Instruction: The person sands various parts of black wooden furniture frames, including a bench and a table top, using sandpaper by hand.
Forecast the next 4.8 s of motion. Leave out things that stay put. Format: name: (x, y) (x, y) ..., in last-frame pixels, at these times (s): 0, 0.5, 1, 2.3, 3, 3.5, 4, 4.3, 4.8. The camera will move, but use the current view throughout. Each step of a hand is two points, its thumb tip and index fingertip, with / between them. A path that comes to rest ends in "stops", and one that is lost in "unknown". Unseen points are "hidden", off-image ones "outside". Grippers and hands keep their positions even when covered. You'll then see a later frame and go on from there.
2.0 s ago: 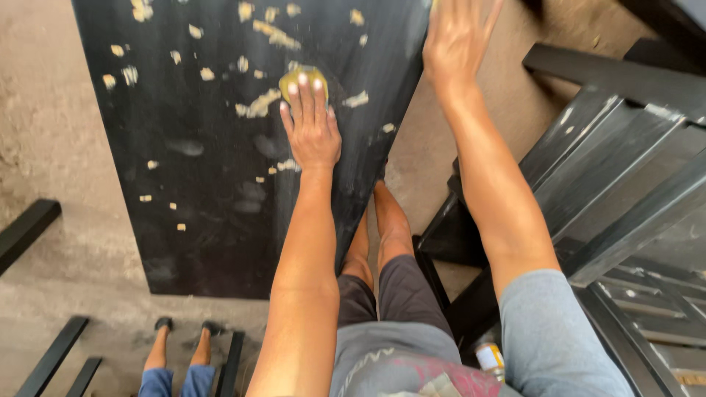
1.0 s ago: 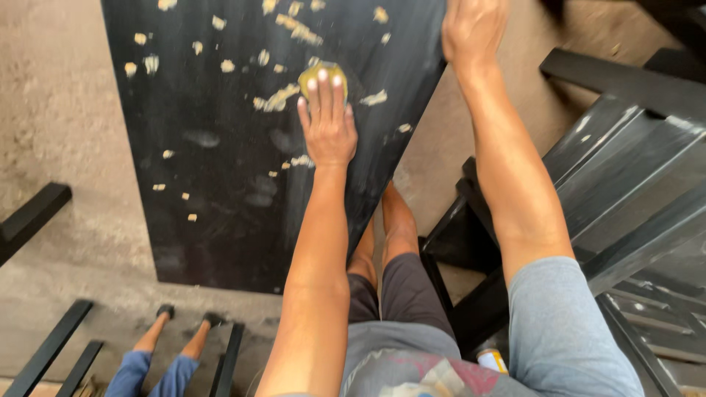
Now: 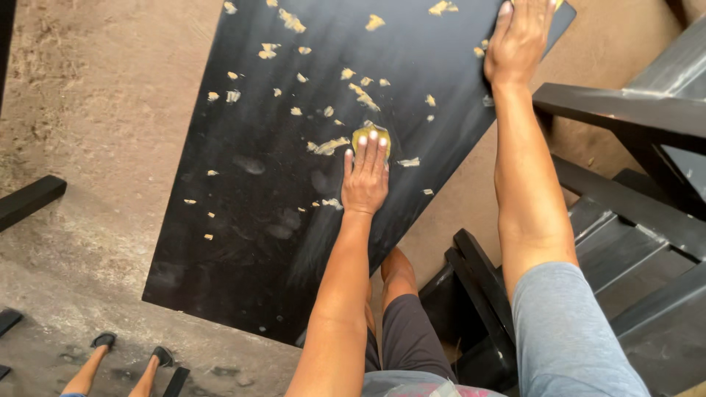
yellow-backed sandpaper piece: (371, 142) (372, 137) outside (282, 20) (275, 9) (273, 14) (327, 99) (359, 149) (290, 145)
yellow-backed sandpaper piece: (536, 3) outside outside outside outside outside (424, 15) (425, 103) (332, 176)
left hand: (384, 165)/(382, 138) (385, 160)/(382, 132) outside (316, 25)/(287, 3) (311, 19)/outside (304, 19)/(279, 1) (312, 31)/(308, 25) (352, 157)/(344, 133) (317, 185)/(326, 179)
right hand: (507, 9)/outside outside (504, 6)/outside outside outside outside (432, 26)/(420, 19) (429, 100)/(421, 94) (337, 190)/(327, 169)

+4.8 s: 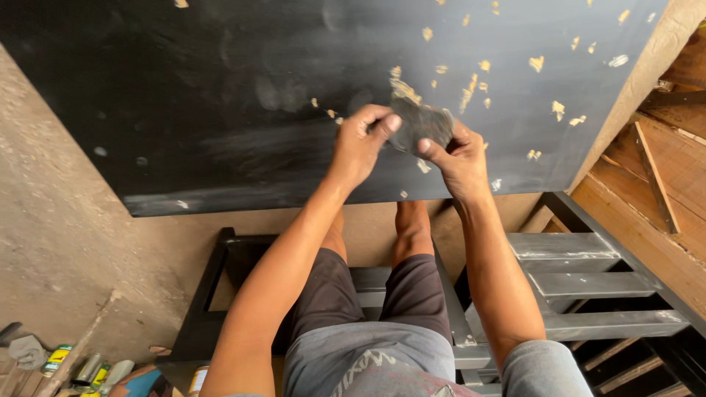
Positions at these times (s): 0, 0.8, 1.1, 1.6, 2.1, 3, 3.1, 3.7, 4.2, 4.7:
yellow-backed sandpaper piece: (404, 53) outside outside outside outside outside outside outside outside outside
yellow-backed sandpaper piece: (419, 126) outside outside outside outside outside outside outside outside outside
left hand: (397, 115)/(399, 116) outside outside outside outside outside outside outside outside outside
right hand: (421, 143)/(422, 116) outside outside outside outside outside outside outside outside outside

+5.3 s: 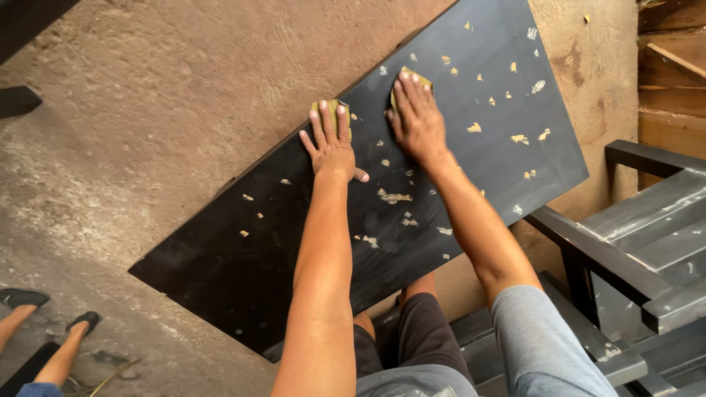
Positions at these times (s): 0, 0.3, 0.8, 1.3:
yellow-backed sandpaper piece: (410, 88) (407, 85) (413, 63) (406, 70)
right hand: (392, 111)/(399, 84) (397, 97)/(401, 69) (409, 70)/(414, 40) (416, 81)/(419, 48)

